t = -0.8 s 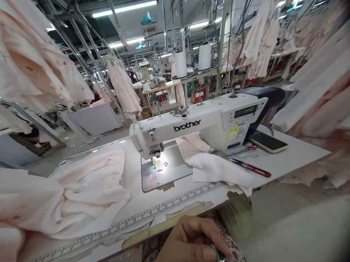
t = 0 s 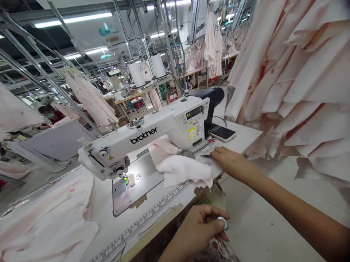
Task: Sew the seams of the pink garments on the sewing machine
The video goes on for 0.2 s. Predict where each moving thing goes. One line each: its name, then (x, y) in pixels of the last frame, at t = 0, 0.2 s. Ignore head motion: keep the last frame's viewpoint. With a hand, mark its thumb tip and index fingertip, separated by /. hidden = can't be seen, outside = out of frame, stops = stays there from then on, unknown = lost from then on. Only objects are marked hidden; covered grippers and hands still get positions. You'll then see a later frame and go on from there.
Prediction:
small metal bobbin: (222, 223) (216, 216)
red and black thread snips: (212, 156) (234, 157)
left hand: (233, 222)/(229, 220) (226, 212)/(223, 212)
right hand: (211, 158)/(211, 160) (236, 156)/(227, 160)

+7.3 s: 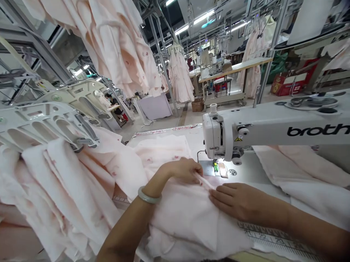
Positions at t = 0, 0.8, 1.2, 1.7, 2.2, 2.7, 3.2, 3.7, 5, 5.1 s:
pink fleece garment: (178, 198) (170, 176) (171, 163) (172, 154) (176, 157) (171, 158) (172, 152) (173, 156) (171, 152) (171, 152)
left hand: (201, 185)/(202, 181) (210, 188)/(216, 181) (211, 173)/(214, 169) (208, 167)/(211, 166) (206, 187)/(213, 182) (212, 162)/(212, 169) (219, 186)/(216, 180) (216, 190)/(222, 189) (212, 180)/(220, 180) (211, 181)/(220, 179)
right hand: (219, 200)/(211, 202) (222, 188)/(213, 196) (230, 184)/(218, 185) (230, 181)/(216, 180) (231, 197)/(227, 207) (224, 218)/(211, 194) (236, 248)/(207, 214) (231, 178)/(220, 175) (229, 179)/(218, 176) (229, 183)/(223, 185)

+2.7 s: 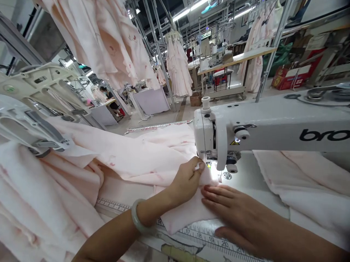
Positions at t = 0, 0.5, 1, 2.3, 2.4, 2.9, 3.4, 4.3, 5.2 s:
pink fleece garment: (159, 160) (161, 153) (161, 156) (159, 151) (160, 151) (161, 154) (159, 151) (158, 153) (158, 154)
left hand: (204, 166)/(203, 173) (210, 194)/(208, 186) (207, 196)/(214, 194) (203, 185)/(213, 185) (203, 186)/(213, 184) (210, 195)/(210, 195) (201, 184)/(205, 183) (209, 190)/(208, 188) (210, 191)/(211, 189)
right hand: (214, 233)/(201, 203) outside/(194, 227) (224, 186)/(212, 180) (222, 186)/(211, 181) (222, 191)/(216, 192) (218, 213)/(211, 215) (216, 202)/(213, 200) (218, 203)/(215, 204) (224, 190)/(214, 188)

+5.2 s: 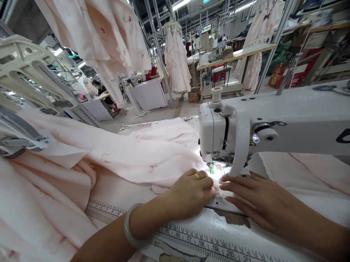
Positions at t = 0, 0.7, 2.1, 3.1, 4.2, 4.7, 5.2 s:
pink fleece garment: (156, 154) (154, 152) (152, 150) (124, 142) stops
pink ruffled garment piece: (312, 182) (312, 182) (312, 182) (300, 189) hidden outside (161, 239)
left hand: (212, 194)/(214, 191) (207, 186)/(210, 183) (204, 180)/(212, 175) (219, 201)/(215, 197) unknown
right hand: (229, 194)/(218, 191) (224, 195)/(213, 189) (221, 194)/(214, 175) (280, 210)/(285, 214) unknown

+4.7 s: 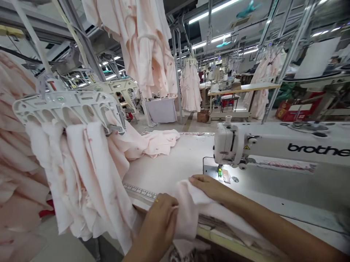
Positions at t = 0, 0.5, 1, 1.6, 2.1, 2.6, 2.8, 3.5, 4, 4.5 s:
pink ruffled garment piece: (200, 205) (195, 195) (193, 186) (196, 177) (193, 174) (192, 169) (193, 168) (195, 165) (195, 163) (191, 161)
left hand: (177, 209)/(182, 209) (188, 188)/(190, 174) (191, 176)/(193, 172) (223, 201)/(222, 182) (220, 194)/(220, 186) (217, 184)/(220, 180) (216, 182)/(219, 179) (217, 180)/(221, 179) (210, 181)/(221, 186) (212, 175)/(220, 181)
right hand: (180, 175)/(189, 186) (224, 206)/(214, 197) (225, 200)/(210, 193) (230, 201)/(222, 191) (230, 193)/(220, 185) (244, 181)/(228, 182) (238, 180)/(226, 181) (237, 182)/(221, 173) (236, 185)/(220, 179) (231, 185)/(221, 179)

